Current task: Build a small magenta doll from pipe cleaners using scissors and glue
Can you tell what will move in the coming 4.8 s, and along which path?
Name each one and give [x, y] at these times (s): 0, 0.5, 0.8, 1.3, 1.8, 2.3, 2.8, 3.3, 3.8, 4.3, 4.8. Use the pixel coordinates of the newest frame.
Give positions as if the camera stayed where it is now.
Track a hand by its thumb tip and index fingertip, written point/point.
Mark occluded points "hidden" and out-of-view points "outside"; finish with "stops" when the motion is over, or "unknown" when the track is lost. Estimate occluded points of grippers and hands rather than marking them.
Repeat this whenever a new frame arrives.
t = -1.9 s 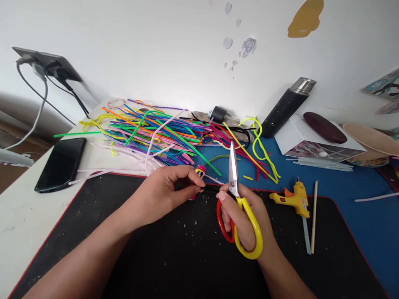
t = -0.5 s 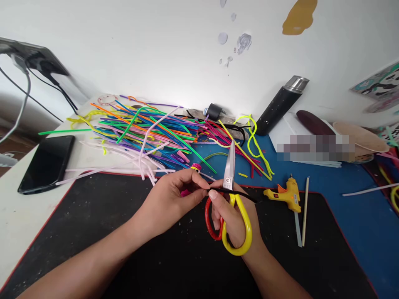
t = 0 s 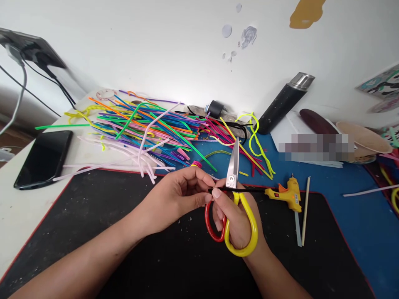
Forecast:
scissors with red and yellow handles: [232, 196] [233, 195] [231, 194] [232, 196] [231, 197] [232, 197] [230, 198] [230, 197] [240, 197] [209, 206] [209, 209]
black pipe cleaner: [237, 189] [237, 187] [236, 187] [237, 187] [237, 188] [237, 188] [236, 189] [232, 185] [222, 164] [202, 142] [219, 167]
left hand: [217, 196]/[214, 188] [223, 196]/[211, 196] [223, 192]/[211, 195] [221, 193]/[209, 194] [221, 192]/[210, 195] [221, 193]/[211, 198] [219, 191]/[209, 198] [214, 183]/[202, 191] [201, 166]/[192, 179] [182, 148]/[177, 163] [203, 169]/[190, 177]
right hand: [213, 186]/[212, 191] [216, 183]/[215, 186] [215, 184]/[214, 186] [216, 184]/[214, 187] [216, 184]/[215, 188] [216, 183]/[214, 189] [214, 186]/[213, 191] [219, 186]/[209, 190] [279, 196]/[210, 177] [207, 212]/[186, 198] [196, 207]/[188, 205]

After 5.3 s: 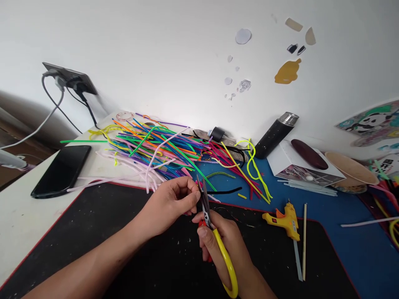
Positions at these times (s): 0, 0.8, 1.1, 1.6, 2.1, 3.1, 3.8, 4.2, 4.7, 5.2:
scissors with red and yellow handles: [210, 227] [210, 225] [210, 224] [209, 225] [209, 225] [207, 225] [209, 227] [210, 227] [212, 228] [226, 215]
black pipe cleaner: [222, 193] [224, 192] [224, 191] [222, 192] [222, 193] [222, 192] [223, 197] [213, 187] stops
left hand: [209, 194]/[196, 199] [207, 190]/[196, 199] [208, 191]/[196, 198] [208, 194]/[196, 198] [209, 195]/[196, 199] [209, 190]/[196, 197] [209, 194]/[198, 198] [209, 193]/[197, 198] [205, 185]/[193, 193] [198, 179]/[189, 190]
right hand: [196, 224]/[192, 225] [197, 221]/[193, 228] [196, 222]/[193, 226] [195, 223]/[193, 226] [193, 223]/[194, 229] [187, 235]/[191, 221] [191, 223]/[198, 233] [193, 220]/[197, 231] [196, 218]/[197, 231] [217, 198]/[207, 208]

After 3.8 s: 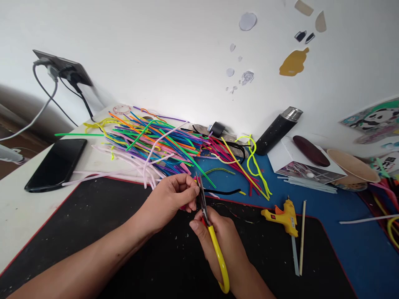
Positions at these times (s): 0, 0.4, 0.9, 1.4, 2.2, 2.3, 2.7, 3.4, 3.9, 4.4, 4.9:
scissors with red and yellow handles: [208, 223] [208, 223] [210, 224] [225, 212] [224, 258] [225, 261] [221, 263] [220, 257] stops
black pipe cleaner: [222, 193] [212, 183] stops
left hand: [208, 190]/[196, 194] [208, 189]/[195, 193] [203, 181]/[191, 189] [196, 174]/[187, 185] [193, 173]/[185, 182] [192, 172]/[184, 181] [193, 173]/[185, 182] [200, 181]/[191, 189] [206, 192]/[196, 195] [208, 196]/[201, 203] [213, 203]/[202, 198]
right hand: [189, 219]/[196, 229] [191, 215]/[196, 227] [194, 214]/[196, 227] [216, 194]/[206, 203] [211, 267]/[222, 262] [214, 280]/[224, 266] [228, 263]/[222, 251] [199, 225]/[199, 225] [201, 188]/[200, 196] [203, 195]/[206, 200] [207, 193]/[208, 199]

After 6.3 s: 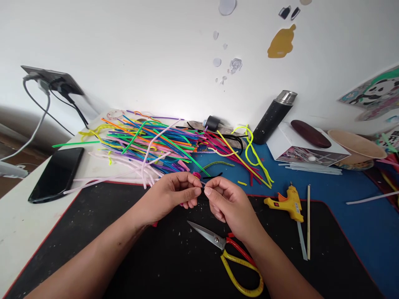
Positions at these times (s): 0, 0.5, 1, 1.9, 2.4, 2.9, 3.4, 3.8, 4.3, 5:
small black pipe cleaner snippet: [203, 189] [203, 188] [202, 188] [191, 210] [184, 222] stops
left hand: [206, 191]/[200, 191] [207, 191]/[200, 191] [205, 190]/[199, 191] [174, 213]/[176, 217] [177, 200]/[173, 208] [171, 192]/[167, 196] [172, 193]/[170, 199] [178, 186]/[174, 190] [197, 177]/[188, 182] [195, 180]/[195, 172]
right hand: [203, 186]/[206, 193] [204, 186]/[206, 193] [203, 186]/[206, 193] [199, 189]/[204, 196] [197, 192]/[202, 197] [197, 192]/[200, 198] [197, 192]/[201, 198] [197, 192]/[200, 199] [200, 187]/[203, 194] [200, 206]/[199, 211]

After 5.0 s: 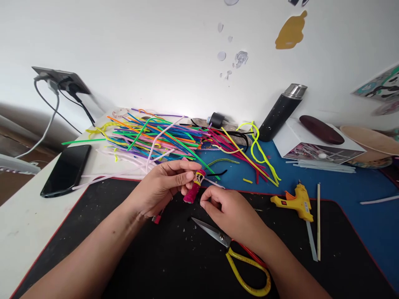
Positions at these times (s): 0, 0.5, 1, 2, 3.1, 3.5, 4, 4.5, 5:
small black pipe cleaner snippet: [195, 174] [194, 173] [195, 176] [206, 182] [206, 186] [206, 185] [195, 173] [177, 156] [174, 154]
left hand: [200, 176]/[199, 168] [198, 173]/[196, 173] [199, 175]/[197, 175] [210, 184]/[204, 180] [207, 187]/[203, 189] [206, 185]/[202, 188] [200, 173]/[194, 177] [180, 153]/[176, 160] [177, 152]/[174, 160]
right hand: [205, 203]/[204, 208] [208, 203]/[206, 207] [211, 200]/[208, 204] [206, 190]/[207, 189] [211, 188]/[209, 192] [211, 187]/[209, 192] [215, 177]/[215, 183] [194, 208]/[189, 206] [158, 211]/[162, 213]

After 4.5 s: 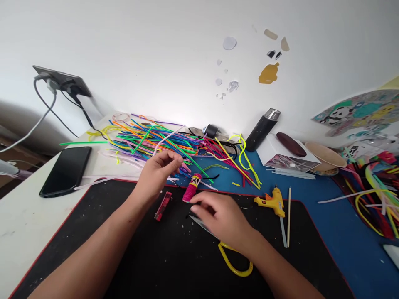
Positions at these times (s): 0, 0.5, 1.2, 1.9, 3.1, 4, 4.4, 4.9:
small black pipe cleaner snippet: [182, 160] [180, 159] [182, 159] [197, 174] [199, 177] [202, 180] stops
red lighter: [163, 206] [156, 214] [216, 184] [217, 193] [217, 183] [210, 187] stops
left hand: [186, 159]/[181, 164] [184, 157]/[179, 164] [186, 159]/[179, 163] [200, 173]/[193, 177] [201, 176]/[196, 180] [208, 179]/[197, 184] stops
right hand: [194, 204]/[190, 203] [160, 209]/[162, 211] [211, 178]/[214, 183] [208, 188]/[204, 189] [213, 181]/[208, 197] [200, 188]/[210, 202] [195, 191]/[202, 204] [197, 190]/[205, 201]

